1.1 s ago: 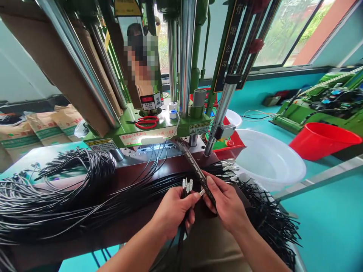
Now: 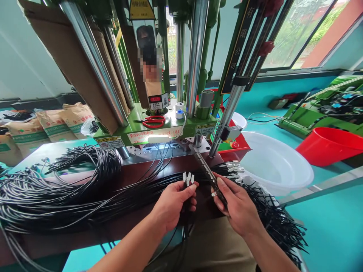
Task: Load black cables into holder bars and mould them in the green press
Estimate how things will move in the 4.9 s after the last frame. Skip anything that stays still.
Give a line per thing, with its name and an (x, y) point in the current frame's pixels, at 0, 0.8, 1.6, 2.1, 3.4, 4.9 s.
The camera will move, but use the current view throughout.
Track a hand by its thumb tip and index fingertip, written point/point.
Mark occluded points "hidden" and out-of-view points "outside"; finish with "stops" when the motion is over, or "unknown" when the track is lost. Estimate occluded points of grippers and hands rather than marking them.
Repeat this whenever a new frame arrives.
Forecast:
metal holder bar: (209, 176) (204, 177) (208, 179) (204, 179) stops
left hand: (200, 187)/(198, 187) (209, 190)/(202, 193) (196, 183)/(194, 182) (204, 191)/(199, 192) (194, 183)/(188, 182) (188, 170)/(184, 172)
right hand: (219, 180)/(211, 172) (213, 181)/(205, 175) (217, 183)/(209, 176) (215, 184)/(206, 178) stops

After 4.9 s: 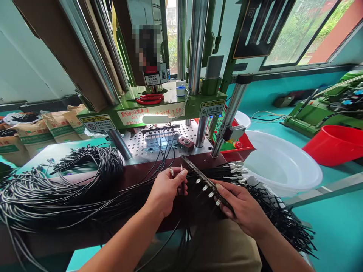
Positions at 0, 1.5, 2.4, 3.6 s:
metal holder bar: (205, 181) (203, 182) (197, 183) (159, 160)
bunch of black cables with metal plugs: (192, 204) (191, 203) (190, 203) (165, 181)
bunch of black cables with moulded plugs: (163, 156) (163, 156) (163, 156) (151, 157)
left hand: (190, 170)/(186, 173) (183, 172)/(186, 177) (189, 175)/(186, 186) (159, 177)/(154, 175)
right hand: (216, 186)/(207, 180) (216, 187)/(207, 180) (214, 190)/(203, 185) (180, 165)/(178, 162)

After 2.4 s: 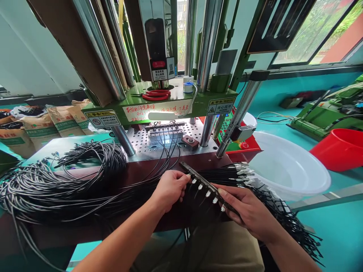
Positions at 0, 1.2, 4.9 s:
metal holder bar: (204, 184) (170, 160) (173, 159)
bunch of black cables with metal plugs: (196, 204) (169, 180) (176, 173)
bunch of black cables with moulded plugs: (168, 153) (155, 154) (172, 156)
left hand: (193, 175)/(190, 185) (163, 175)/(157, 173) (176, 165)/(180, 169)
right hand: (219, 191)/(208, 185) (184, 164)/(181, 160) unknown

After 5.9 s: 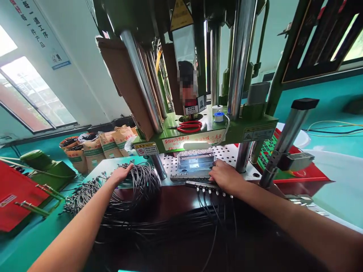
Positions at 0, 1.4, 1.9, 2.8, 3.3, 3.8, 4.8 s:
metal holder bar: (206, 186) (198, 153) (195, 153) (191, 154) (193, 155) hidden hidden
bunch of black cables with metal plugs: (217, 210) (203, 172) (199, 170) (196, 173) stops
right hand: (210, 178)/(214, 182) (214, 146)/(214, 145) (207, 144)/(209, 140) (205, 157)/(206, 153) (209, 157)/(206, 153) (201, 157)/(201, 157) (195, 161)/(198, 158)

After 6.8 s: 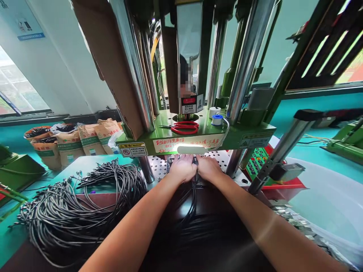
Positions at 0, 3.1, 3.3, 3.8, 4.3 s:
bunch of black cables with metal plugs: (193, 187) (194, 198) (194, 198) (193, 206) (184, 210)
left hand: (194, 164)/(194, 155) (154, 265)/(158, 256) (167, 221)/(165, 204) outside (167, 266)/(164, 222)
right hand: (196, 163)/(197, 158) (249, 257)/(235, 249) (208, 197)/(209, 192) (191, 197)/(187, 195) (195, 231)/(188, 209)

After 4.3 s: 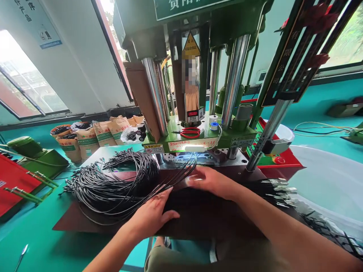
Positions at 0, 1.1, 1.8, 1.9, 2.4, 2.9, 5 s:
long bundle of black cables: (187, 201) (188, 194) (190, 189) (191, 188) (189, 189) (184, 189) (200, 189)
left hand: (176, 212)/(173, 187) (175, 194)/(178, 193) (179, 194)/(179, 192) (178, 193)/(178, 190) (177, 192)/(177, 191) (177, 192)/(176, 191) (286, 257)/(277, 250)
right hand: (196, 184)/(191, 174) (201, 197)/(195, 186) (212, 194)/(202, 178) (216, 191)/(207, 178) (207, 189)/(202, 179) (189, 181)/(190, 184) (292, 214)/(277, 208)

